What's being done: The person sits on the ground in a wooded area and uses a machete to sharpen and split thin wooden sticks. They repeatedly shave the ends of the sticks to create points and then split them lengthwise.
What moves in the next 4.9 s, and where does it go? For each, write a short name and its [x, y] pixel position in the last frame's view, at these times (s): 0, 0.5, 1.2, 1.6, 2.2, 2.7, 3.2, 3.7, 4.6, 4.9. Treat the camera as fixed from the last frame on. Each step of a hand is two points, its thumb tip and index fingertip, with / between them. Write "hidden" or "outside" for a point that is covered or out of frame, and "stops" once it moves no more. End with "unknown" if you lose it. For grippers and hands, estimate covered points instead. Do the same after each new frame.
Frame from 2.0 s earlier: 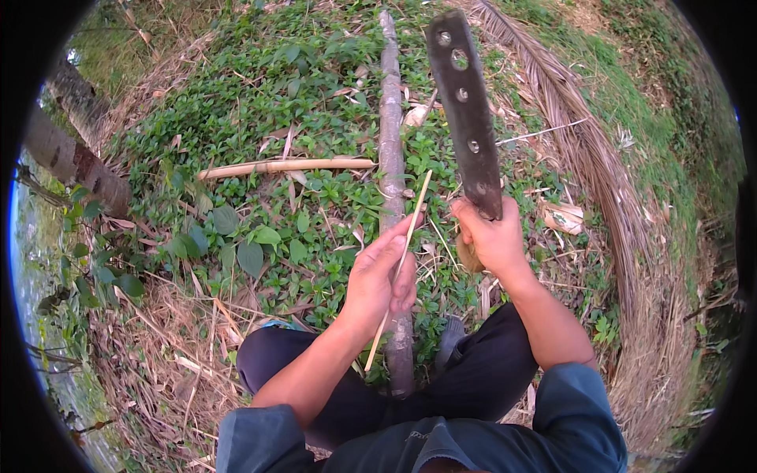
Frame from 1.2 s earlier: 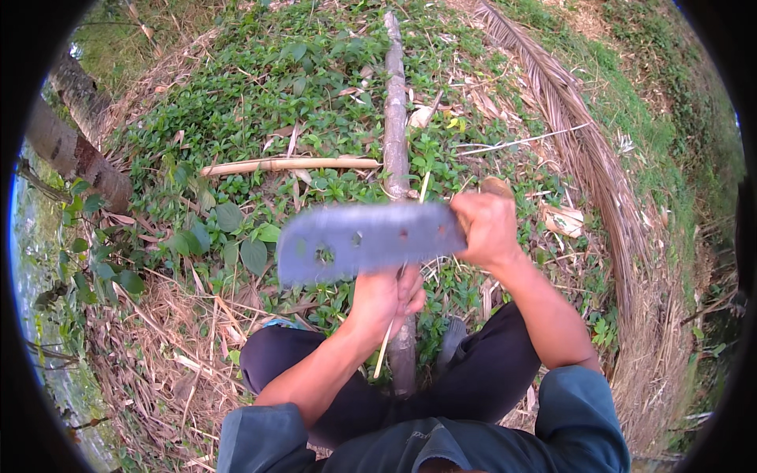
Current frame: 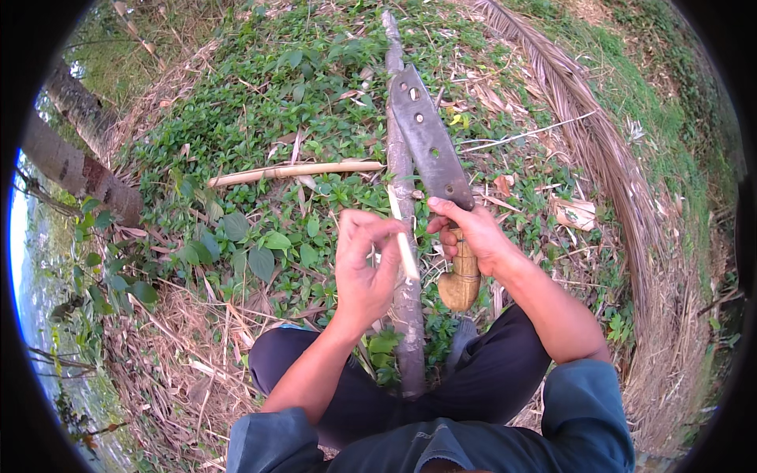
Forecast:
machete with perforated blade and wooden handle: [442, 175] [473, 166] [391, 227] [392, 235] [454, 174] [404, 260] [459, 145] [400, 238] [421, 214] [512, 133]
short thin bamboo strip: [402, 236] [436, 230] [398, 179] [396, 188] [420, 205] [416, 211] [434, 239] [418, 201] [426, 183] [424, 201]
left hand: [400, 237]/[403, 226] [416, 246]/[416, 219] [385, 234]/[397, 250] [386, 237]/[395, 259] [403, 256]/[414, 275] [404, 253]/[414, 270] [420, 270]/[425, 289] [413, 250]/[415, 248] [417, 253]/[422, 258] [415, 255]/[425, 255]
right hand: [433, 198]/[436, 224] [445, 193]/[443, 199] [439, 214]/[451, 208] [440, 209]/[447, 204] [489, 199]/[506, 190] [450, 234]/[463, 223] [481, 174]/[493, 173] [443, 220]/[458, 216] [462, 207]/[472, 196] [508, 170]/[515, 172]

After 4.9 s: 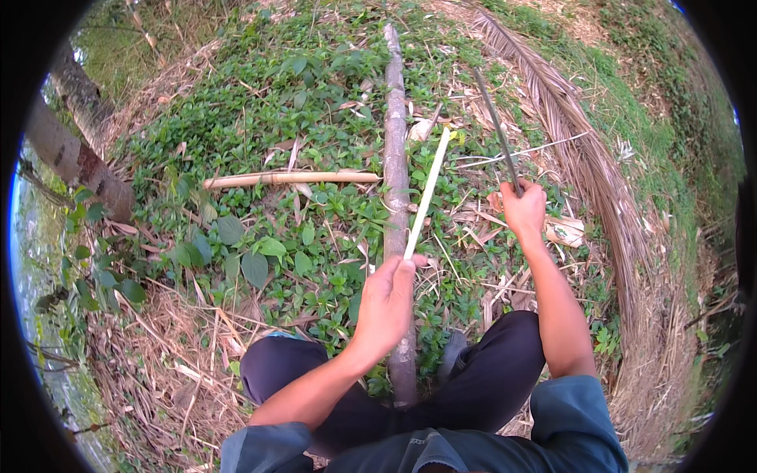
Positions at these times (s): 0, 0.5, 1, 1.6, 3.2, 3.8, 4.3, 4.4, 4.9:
machete with perforated blade and wooden handle: [505, 150] [395, 244] [457, 159] [397, 252] [495, 161] [486, 154] [486, 162] [481, 164] [447, 209]
short thin bamboo strip: [422, 213] [406, 207] [421, 241] [401, 214] [410, 218] [442, 233] [420, 229] [414, 233] [407, 244]
left hand: [413, 266]/[422, 266] [397, 256]/[399, 250] [410, 276]/[414, 270] [393, 253]/[405, 259] [409, 256]/[420, 265] [430, 272]/[438, 282] [423, 266]/[431, 273] [426, 265]/[431, 272] [425, 259]/[428, 268]
right hand: [500, 185]/[507, 187] [436, 226]/[447, 220] [471, 193]/[482, 189] [432, 234]/[445, 227] [489, 185]/[492, 202] [459, 185]/[456, 185] [467, 186]/[467, 193] [466, 189]/[466, 195] [452, 226]/[460, 225]

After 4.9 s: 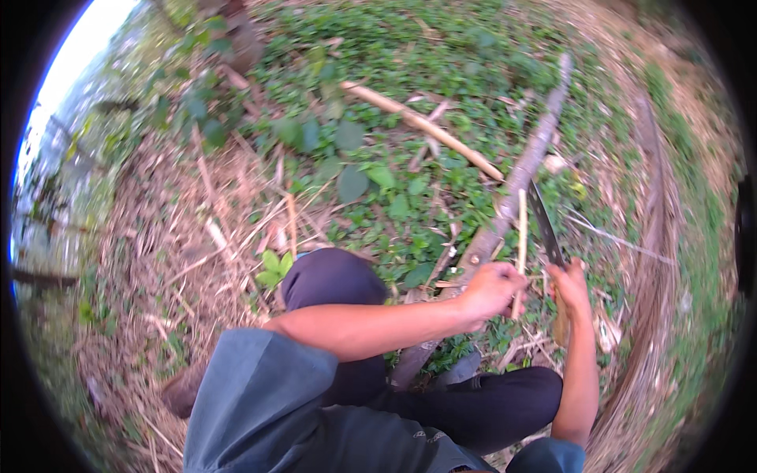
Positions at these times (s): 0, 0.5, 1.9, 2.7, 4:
machete with perforated blade and wooden handle: [554, 248] [502, 260] [524, 285] [512, 276] [510, 278]
short thin bamboo strip: [522, 254] [525, 259] [487, 244] [475, 234] [326, 54]
left hand: [528, 278]/[524, 286] [531, 278]/[530, 287] [503, 252]/[504, 261] [494, 244]/[494, 252] [358, 92]/[345, 47]
right hand: [550, 265]/[553, 269] [524, 289]/[524, 293] [514, 286]/[519, 294] stops

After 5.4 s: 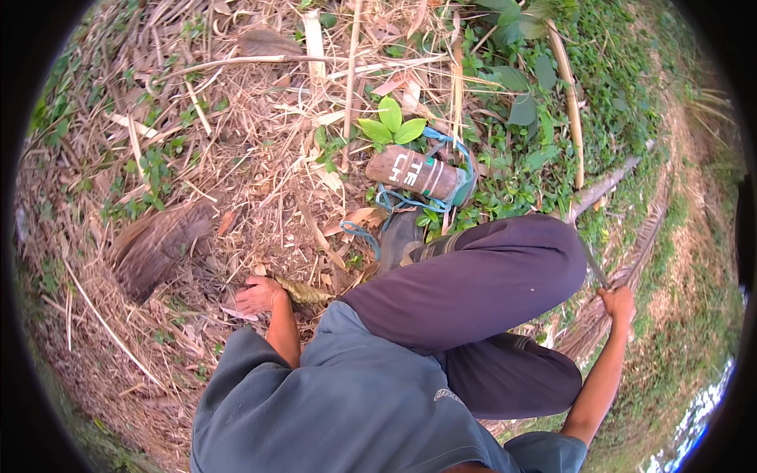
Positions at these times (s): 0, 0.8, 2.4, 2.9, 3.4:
machete with perforated blade and wooden handle: hidden [581, 111] hidden [531, 163] [531, 163]
right hand: [601, 291]/[618, 294] [590, 132]/[611, 139] unknown

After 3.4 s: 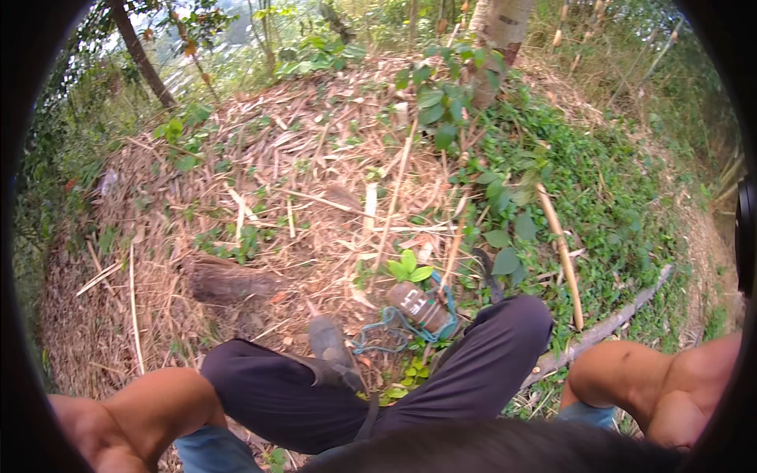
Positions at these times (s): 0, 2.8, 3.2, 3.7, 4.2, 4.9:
long thin bamboo cane: [399, 183] [399, 183] [398, 188] [429, 151] [414, 157] [420, 209]
left hand: [148, 457]/[125, 403] [376, 157]/[372, 158] [389, 239]/[382, 238] [425, 192]/[426, 205] [486, 246]/[486, 259] [363, 217]/[367, 202]

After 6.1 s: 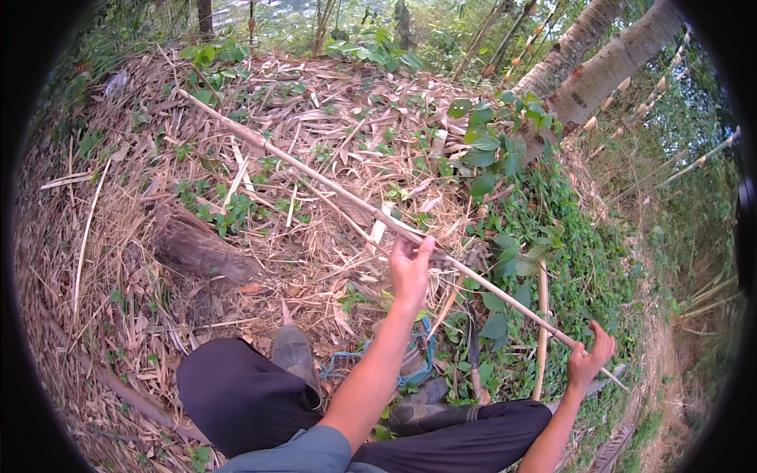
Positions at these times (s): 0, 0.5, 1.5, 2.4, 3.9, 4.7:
long thin bamboo cane: [408, 234] [420, 223] [431, 265] [441, 259] [490, 298] [472, 296]
small dry bamboo sheath piece: hidden hidden [387, 240] [322, 220] hidden hidden
left hand: [429, 236]/[423, 237] [468, 257]/[462, 251] [363, 238]/[371, 237] [320, 237]/[308, 231] [349, 223]/[367, 238] [282, 219]/[296, 238]
right hand: [582, 343]/[593, 323] [503, 325]/[509, 315] [523, 322]/[522, 343] [528, 316]/[531, 325] [520, 316]/[536, 311] [574, 308]/[582, 320]

